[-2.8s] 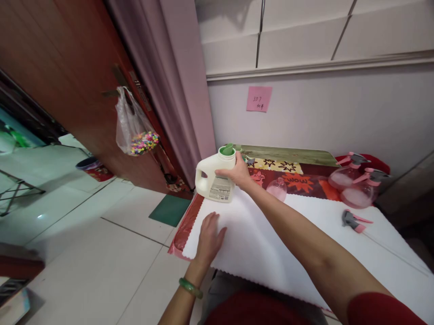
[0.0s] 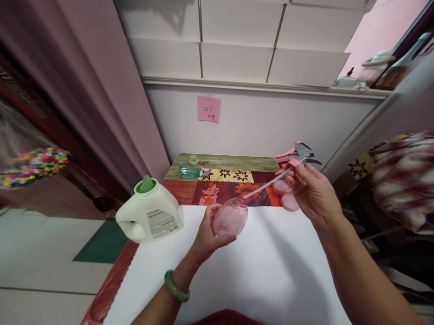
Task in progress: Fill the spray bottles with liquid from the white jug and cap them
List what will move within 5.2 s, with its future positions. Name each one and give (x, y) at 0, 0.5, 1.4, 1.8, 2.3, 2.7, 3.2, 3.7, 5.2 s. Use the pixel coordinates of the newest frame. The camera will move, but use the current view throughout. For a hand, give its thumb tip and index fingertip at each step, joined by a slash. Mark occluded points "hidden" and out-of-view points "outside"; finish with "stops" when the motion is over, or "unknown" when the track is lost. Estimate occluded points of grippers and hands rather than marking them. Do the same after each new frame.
translucent pink bottle: (230, 219) (231, 222) (222, 228) (217, 228) (214, 230) (214, 232) (216, 235) (223, 234) (223, 238)
pink and grey spray head: (299, 154) (258, 180) (246, 177) (248, 185) (249, 185) (248, 186) (250, 188) (261, 185) (261, 189)
left hand: (236, 236)/(223, 209) (217, 212)/(231, 205) (209, 208)/(237, 223) (204, 211)/(229, 218) (203, 212)/(226, 218) (202, 213)/(222, 214) (205, 213)/(226, 222) (210, 213)/(230, 217) (206, 216)/(226, 221)
right hand: (296, 164)/(294, 164) (253, 191)/(250, 184) (249, 190)/(241, 184) (243, 204)/(238, 193) (244, 203)/(238, 193) (244, 203)/(237, 191) (248, 208)/(238, 197) (252, 191)/(241, 199) (254, 187)/(241, 205)

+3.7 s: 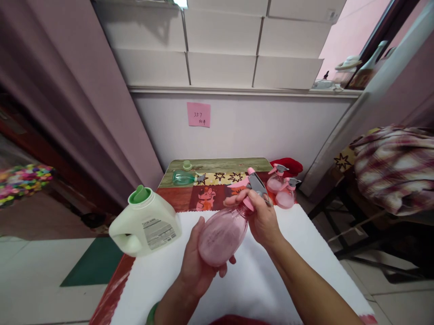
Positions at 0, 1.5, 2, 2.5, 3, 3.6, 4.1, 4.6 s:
translucent pink bottle: (222, 236) (221, 238) (217, 234) (208, 229) (212, 231) (212, 223) (217, 226) (216, 219)
pink and grey spray head: (254, 185) (255, 188) (239, 185) (235, 179) (247, 177) stops
left hand: (207, 217)/(228, 219) (205, 220)/(224, 223) (202, 218)/(220, 221) (205, 235)/(191, 220) (210, 278)/(188, 221) (207, 231)/(200, 213) (215, 267)/(192, 218) (205, 219)/(211, 209)
right hand: (247, 191)/(237, 200) (248, 187)/(238, 206) (232, 186)/(228, 205) (228, 179)/(226, 200) (241, 176)/(236, 200) (233, 178)/(232, 198) (240, 176)/(236, 197) (233, 178)/(231, 197)

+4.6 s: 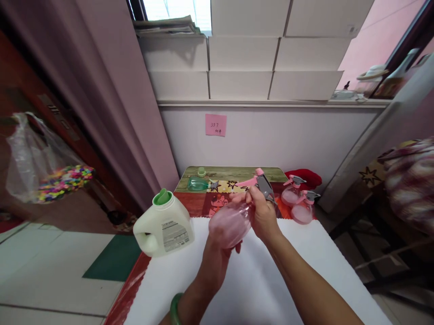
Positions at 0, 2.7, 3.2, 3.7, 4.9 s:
translucent pink bottle: (231, 225) (315, 231) stops
pink and grey spray head: (262, 184) (329, 216) stops
translucent green bottle: (198, 184) (198, 184) (199, 179) (237, 191) outside
green and grey spray head: (214, 186) (214, 186) (216, 182) (245, 179) (273, 248)
left hand: (222, 223)/(227, 214) (218, 189)/(212, 179) (211, 181)/(206, 177) (239, 200)/(231, 186) (240, 311)/(212, 256)
right hand: (251, 185)/(248, 203) (307, 259)/(312, 257) unknown

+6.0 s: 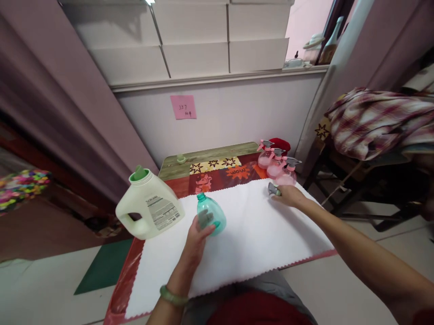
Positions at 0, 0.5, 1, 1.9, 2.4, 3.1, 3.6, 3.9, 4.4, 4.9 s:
white jug with green spout: (149, 206) (149, 206) (149, 206) (149, 206) (149, 212) (156, 208) (146, 226) (150, 226) (156, 220) (157, 214)
translucent green bottle: (211, 215) (217, 199) (221, 191) (227, 195) stops
green and grey spray head: (275, 190) (276, 201) stops
left hand: (214, 224)/(209, 212) (225, 205)/(210, 199) (229, 197)/(214, 188) (192, 237)/(180, 229) (137, 286)/(134, 284) (137, 241)/(147, 231) (145, 248)/(132, 237) (148, 242)/(136, 234) (163, 231)/(148, 224) (165, 225)/(151, 217)
right hand: (273, 199)/(278, 198) (285, 209)/(288, 199) (287, 210)/(290, 199) (211, 228)/(213, 196) (127, 194)/(146, 182) (180, 175)/(186, 173) (196, 191)/(193, 191) (198, 196)/(198, 196) (209, 193)/(204, 197) (211, 190)/(206, 195)

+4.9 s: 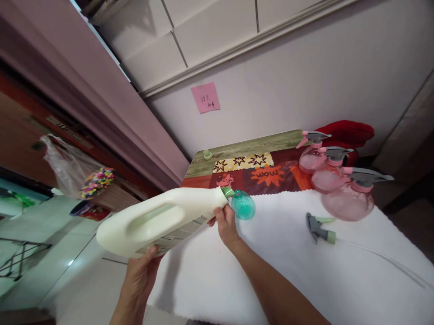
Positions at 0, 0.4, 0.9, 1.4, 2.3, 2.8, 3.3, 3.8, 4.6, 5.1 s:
white jug with green spout: (161, 223) (164, 221) (164, 220) (164, 218) (163, 216) (162, 216) stops
left hand: (158, 243)/(151, 228) (157, 242)/(148, 225) (155, 241)/(149, 223) (157, 239)/(147, 219) (156, 237)/(145, 217) (157, 235)/(145, 214) stops

